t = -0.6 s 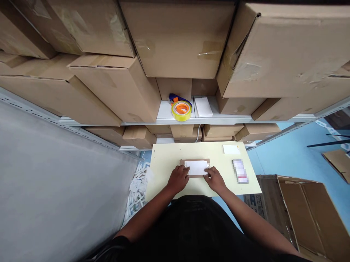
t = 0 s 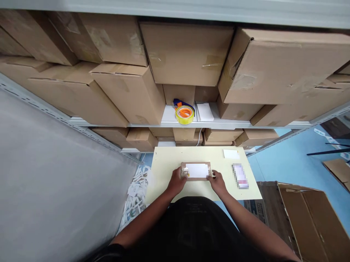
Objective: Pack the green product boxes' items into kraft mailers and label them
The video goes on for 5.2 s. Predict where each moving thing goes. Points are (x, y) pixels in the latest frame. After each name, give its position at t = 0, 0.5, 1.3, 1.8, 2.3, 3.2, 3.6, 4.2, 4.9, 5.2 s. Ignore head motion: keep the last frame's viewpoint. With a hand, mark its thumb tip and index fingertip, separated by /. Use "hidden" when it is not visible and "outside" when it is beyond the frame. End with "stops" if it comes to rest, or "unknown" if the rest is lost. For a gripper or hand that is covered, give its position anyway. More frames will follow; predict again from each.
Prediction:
white shipping label: (197, 170) (197, 168) (287, 178) (336, 202) outside hidden hidden hidden hidden hidden
small sealed kraft mailer: (196, 172) (195, 168) (281, 177) (329, 200) outside hidden hidden hidden hidden hidden
left hand: (186, 177)/(183, 166) (183, 174)/(179, 162) (272, 179)/(259, 161) (319, 190)/(311, 176) outside (306, 198)/(297, 193) (249, 200)/(244, 195) (180, 223)/(178, 218) outside unknown
right hand: (208, 175)/(209, 171) (211, 176)/(210, 173) (312, 194)/(299, 190) unknown

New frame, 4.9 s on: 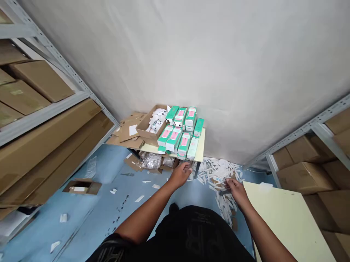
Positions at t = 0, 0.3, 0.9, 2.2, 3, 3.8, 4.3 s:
green product box: (180, 115) (180, 115) (180, 112) (218, 146) (299, 241) (304, 246) (307, 255)
pale blue tumbler: hidden hidden hidden hidden (320, 244) (316, 248) (320, 259)
left hand: (191, 169)/(190, 164) (173, 146)/(173, 141) (181, 122)/(176, 115) (200, 152)/(205, 143) (278, 225)/(280, 221) (305, 233)/(314, 238) (308, 248)/(335, 260)
right hand: (227, 178)/(224, 181) (202, 162)/(201, 165) (199, 140)/(198, 143) (212, 143)/(215, 145) (293, 241)/(308, 249) (321, 258)/outside outside

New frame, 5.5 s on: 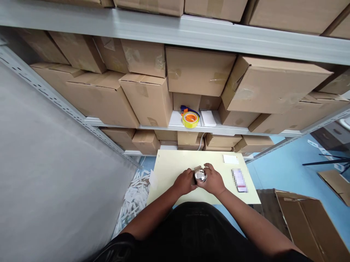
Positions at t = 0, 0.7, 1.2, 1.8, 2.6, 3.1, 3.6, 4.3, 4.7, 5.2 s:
green product box: (199, 180) (196, 157) (196, 157) (196, 157) (196, 157) (196, 157) (196, 157) (196, 157) (196, 157) (198, 161)
pale blue tumbler: (200, 176) (205, 168) (207, 170) (207, 172) (220, 174) (224, 171) (216, 168) (209, 164) (208, 162) (220, 171)
left hand: (196, 187)/(196, 176) (208, 183)/(202, 163) (207, 182)/(204, 169) (203, 177)/(206, 174) (217, 178)/(218, 174) (220, 179)/(221, 173) (208, 174)/(213, 170) (211, 181)/(208, 165) (208, 179)/(206, 163) (196, 156)/(196, 149)
right hand: (200, 179)/(201, 171) (211, 156)/(213, 158) (209, 163)/(211, 156) (211, 163)/(207, 159) (227, 162)/(220, 154) (231, 158)/(222, 152) (223, 158)/(217, 150) (207, 164)/(210, 148) (207, 161)/(213, 144) (219, 169)/(224, 157)

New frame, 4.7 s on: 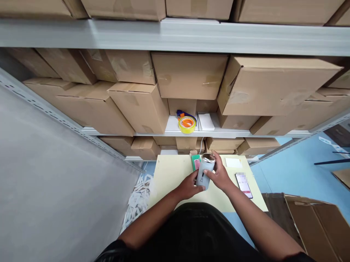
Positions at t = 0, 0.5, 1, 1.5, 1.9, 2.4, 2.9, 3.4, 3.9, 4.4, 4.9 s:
green product box: (195, 162) (198, 166) (200, 169) (196, 169) (196, 166) (201, 175) (200, 175) (200, 175) (199, 176) (198, 175) (201, 178)
pale blue tumbler: (206, 171) (220, 179) (224, 183) (209, 174) (209, 167) (202, 169) (200, 173) hidden hidden hidden hidden
left hand: (206, 189)/(205, 171) (196, 162)/(196, 154) (194, 159)/(196, 159) (192, 171)/(194, 168) (192, 174)/(194, 165) (196, 177)/(197, 166) (195, 178)/(194, 167) (195, 178)/(197, 176) (197, 175)/(198, 172) (197, 177)/(198, 177) (197, 179)/(195, 172)
right hand: (205, 170)/(210, 151) (219, 177)/(224, 163) (224, 180)/(228, 167) (209, 171)/(216, 159) (211, 168)/(221, 155) (202, 174)/(204, 162) (207, 177)/(210, 168) (202, 182)/(202, 172) (203, 182)/(202, 175) (204, 183)/(203, 175) (206, 176)/(204, 175)

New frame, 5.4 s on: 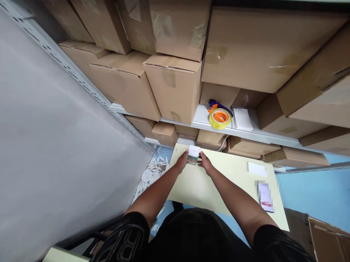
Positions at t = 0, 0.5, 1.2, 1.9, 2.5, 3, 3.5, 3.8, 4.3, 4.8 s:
green product box: (193, 155) (188, 150) stops
tape dispenser with yellow roll: (219, 116) (219, 116) (219, 116) (219, 116) (219, 116) (220, 116) (241, 191) (240, 193) (243, 198) (243, 198)
right hand: (201, 152)/(197, 153) (195, 145)/(192, 149) (215, 165)/(209, 171) (235, 177)/(230, 172) (213, 122)/(220, 118) (227, 119)/(230, 114) (248, 192)/(249, 192) (247, 196)/(247, 196) (252, 194)/(252, 188) (223, 189)/(219, 184)

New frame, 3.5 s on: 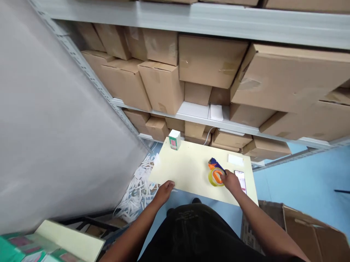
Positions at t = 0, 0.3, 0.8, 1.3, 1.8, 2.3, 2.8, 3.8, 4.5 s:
tape dispenser with yellow roll: (216, 174) (217, 178) (219, 182) stops
left hand: (174, 183)/(175, 186) (184, 183)/(184, 186) (183, 184)/(183, 187) (172, 200)/(174, 203) outside outside outside unknown
right hand: (222, 174)/(223, 174) (223, 180)/(224, 181) (226, 177)/(228, 173) (198, 168)/(197, 166) (160, 208)/(161, 206) outside outside unknown

